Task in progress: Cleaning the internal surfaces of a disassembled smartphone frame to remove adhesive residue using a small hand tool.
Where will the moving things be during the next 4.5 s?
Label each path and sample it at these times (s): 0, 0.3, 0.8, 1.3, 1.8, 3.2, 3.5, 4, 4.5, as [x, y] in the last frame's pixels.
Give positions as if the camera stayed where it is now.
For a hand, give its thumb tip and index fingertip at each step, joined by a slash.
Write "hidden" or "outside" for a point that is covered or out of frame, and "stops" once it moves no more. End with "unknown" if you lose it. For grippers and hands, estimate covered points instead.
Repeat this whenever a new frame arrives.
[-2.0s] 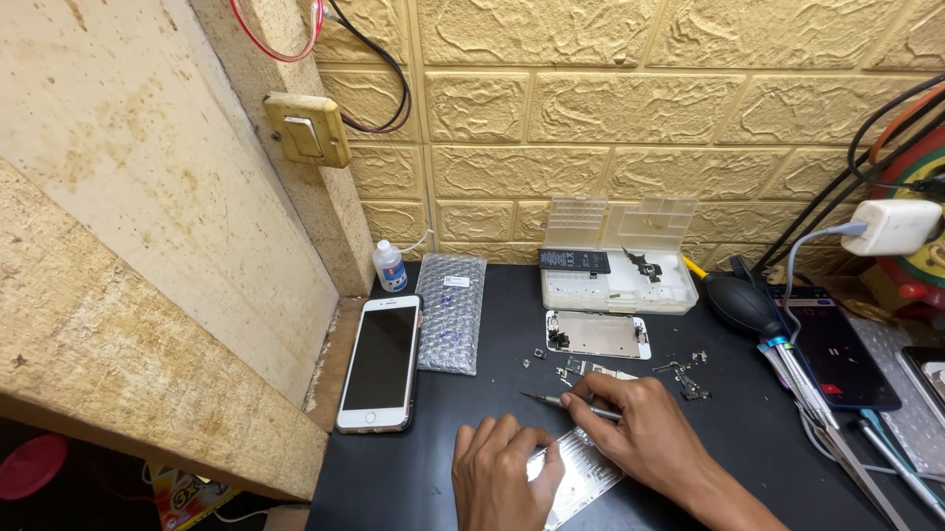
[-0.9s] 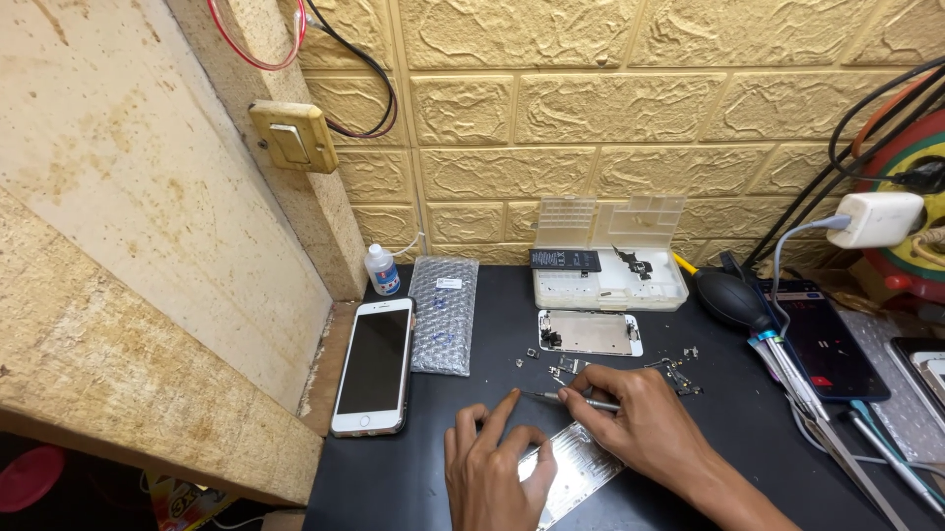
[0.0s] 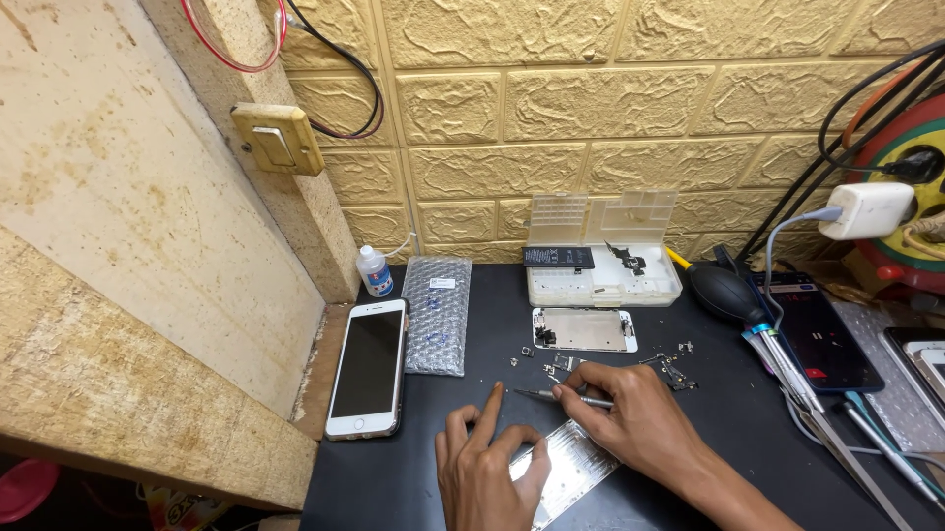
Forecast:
thin metal hand tool: [563, 398] [558, 401] [558, 400] [557, 400] [576, 398] [609, 463] stops
right hand: [559, 392]/[570, 410] [553, 396]/[562, 410] [552, 395]/[564, 411] [552, 394]/[561, 409] [564, 392]/[571, 407] [609, 475]/[607, 462] [609, 473]/[607, 462] [608, 475]/[607, 464] [606, 481]/[605, 463]

